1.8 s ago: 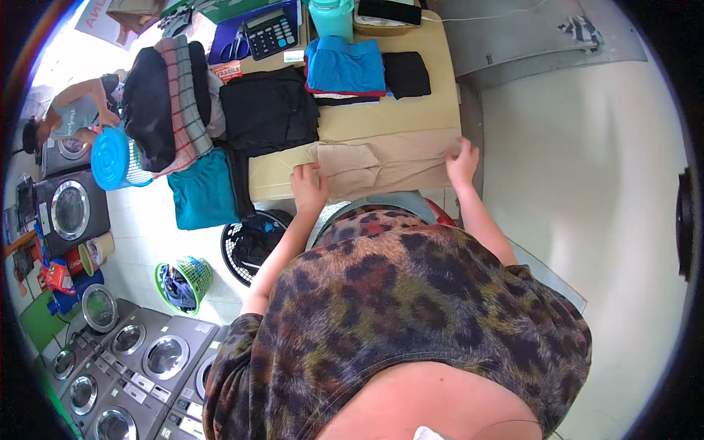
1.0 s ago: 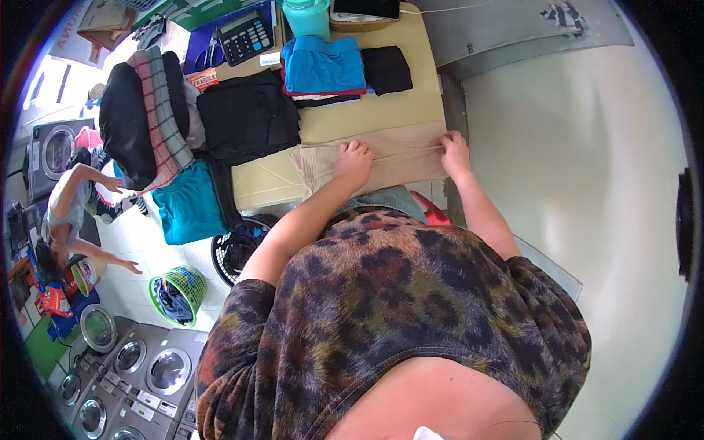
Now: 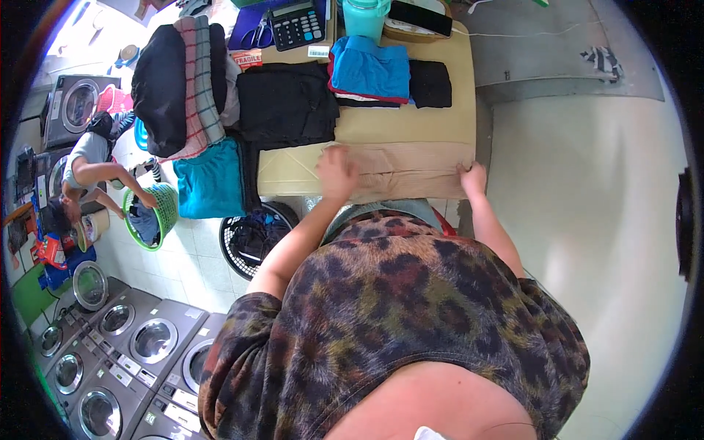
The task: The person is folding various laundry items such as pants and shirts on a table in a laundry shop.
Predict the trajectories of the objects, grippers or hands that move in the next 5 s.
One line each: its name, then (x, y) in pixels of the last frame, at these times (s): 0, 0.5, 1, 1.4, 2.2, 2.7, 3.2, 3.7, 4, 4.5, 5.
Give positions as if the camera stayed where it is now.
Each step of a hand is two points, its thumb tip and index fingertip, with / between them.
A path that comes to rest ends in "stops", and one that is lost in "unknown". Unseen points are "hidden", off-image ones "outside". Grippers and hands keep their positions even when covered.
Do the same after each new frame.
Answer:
beige ribbed buttoned shirt: (401, 170) (409, 168) (417, 167) (408, 166) (394, 165) (398, 164) (399, 165) (396, 163) (395, 163) (389, 161) (355, 142)
left hand: (356, 164)/(348, 152) (340, 152)/(335, 152) (362, 148)/(361, 148) (361, 144)/(385, 152) (365, 163)/(364, 153) (382, 177)/(389, 158) (390, 191)/(416, 162) unknown
right hand: (459, 165)/(470, 166) (481, 154)/(488, 145) (476, 159)/(474, 141) (380, 185)/(377, 154) (426, 164)/(436, 156) (431, 183)/(437, 177) (429, 194)/(436, 195) (429, 193)/(435, 192) (427, 163)/(435, 157) (409, 158)/(409, 150) (408, 189)/(393, 184)

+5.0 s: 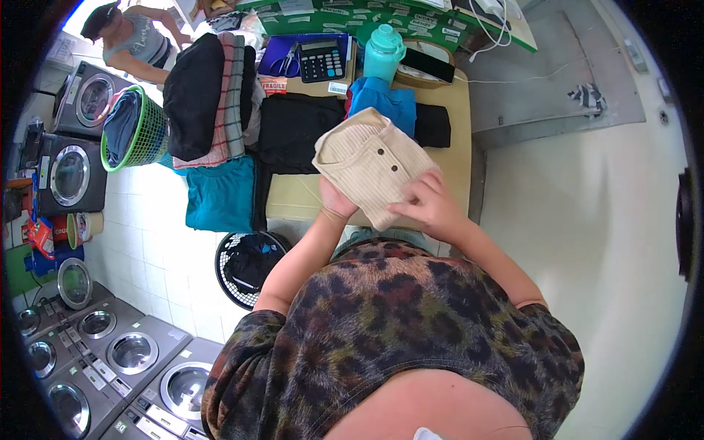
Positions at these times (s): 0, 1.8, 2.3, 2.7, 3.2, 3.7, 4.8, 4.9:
beige ribbed buttoned shirt: (372, 165) (294, 127) (309, 122) stops
black jogger pants with grey stripes: (252, 265) (252, 265) (252, 265) (252, 265) (252, 269) (246, 272) (198, 275) (186, 233)
left hand: (329, 152)/(358, 136) (271, 156)/(274, 152) (281, 240)/(290, 238) (280, 274)/(286, 274) (261, 268)/(259, 274) (260, 280)/(259, 281) (191, 307)/(170, 272) (214, 292)/(187, 248)
right hand: (412, 212)/(400, 207) (336, 120)/(341, 103) (362, 212)/(360, 211) (311, 211)/(307, 198) (309, 211)/(294, 198) (303, 211)/(289, 200) (256, 259)/(211, 234) (225, 208)/(203, 194)

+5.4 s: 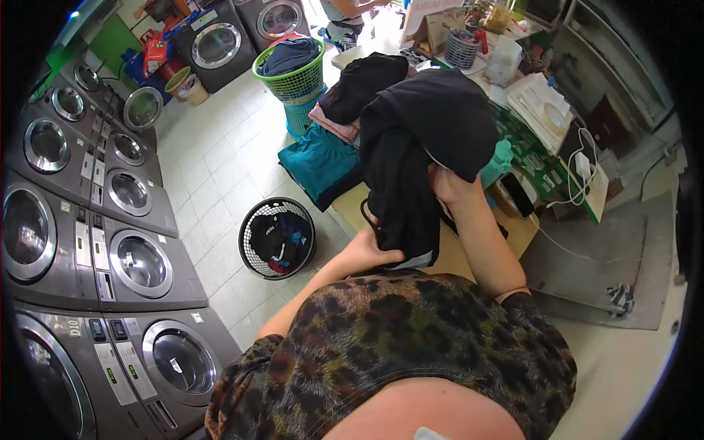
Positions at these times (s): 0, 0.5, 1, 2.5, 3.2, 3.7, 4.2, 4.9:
black jogger pants with grey stripes: (412, 154) (378, 224) (374, 235) (223, 76) (201, 142) (196, 164) (141, 228) (145, 167)
left hand: (397, 252)/(389, 207) (301, 247)/(302, 226) (291, 161)/(337, 114) unknown
right hand: (457, 130)/(434, 118) (470, 196)/(459, 158) (403, 201)/(383, 138) unknown

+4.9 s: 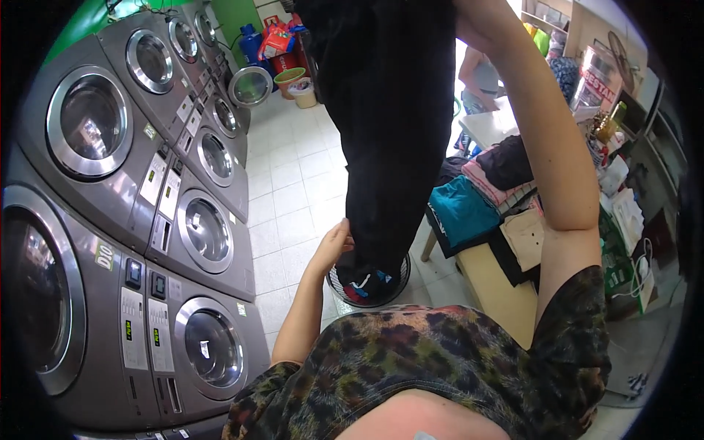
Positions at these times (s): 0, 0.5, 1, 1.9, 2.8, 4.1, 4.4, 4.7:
black jogger pants with grey stripes: (387, 143) (398, 162) (402, 181) (447, 156) (378, 254) (332, 124) (351, 112) (410, 140)
left hand: (343, 218)/(354, 226) (327, 223)/(362, 218) (314, 206)/(309, 195) (306, 262)/(302, 257) (309, 239)/(309, 231) (329, 243)/(332, 229) (375, 206)/(378, 191) (436, 154)/(436, 138)
right hand: outside (394, 20)/(382, 17) (448, 66)/(440, 56) (496, 29)/(478, 12) (411, 260)/(406, 239) (420, 282)/(425, 272) (448, 283)/(447, 274) (507, 290)/(506, 281)

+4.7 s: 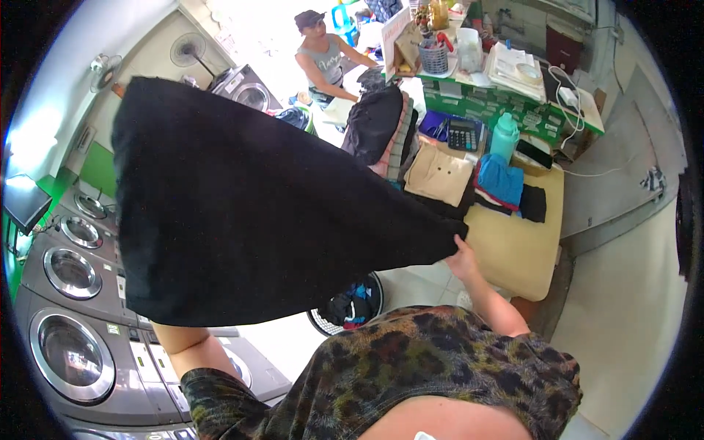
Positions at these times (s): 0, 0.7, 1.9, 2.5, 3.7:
black jogger pants with grey stripes: (259, 209) (424, 224) (461, 238) (467, 239) (465, 215)
left hand: (274, 212)/(267, 196) (347, 149)/(336, 136) (368, 222)/(358, 209) (327, 239)/(330, 229) (525, 215)/(534, 227)
right hand: (454, 235)/(448, 227) (601, 241)/(602, 239) (595, 249)/(601, 251) (589, 238)/(594, 234) (522, 243)/(534, 233)

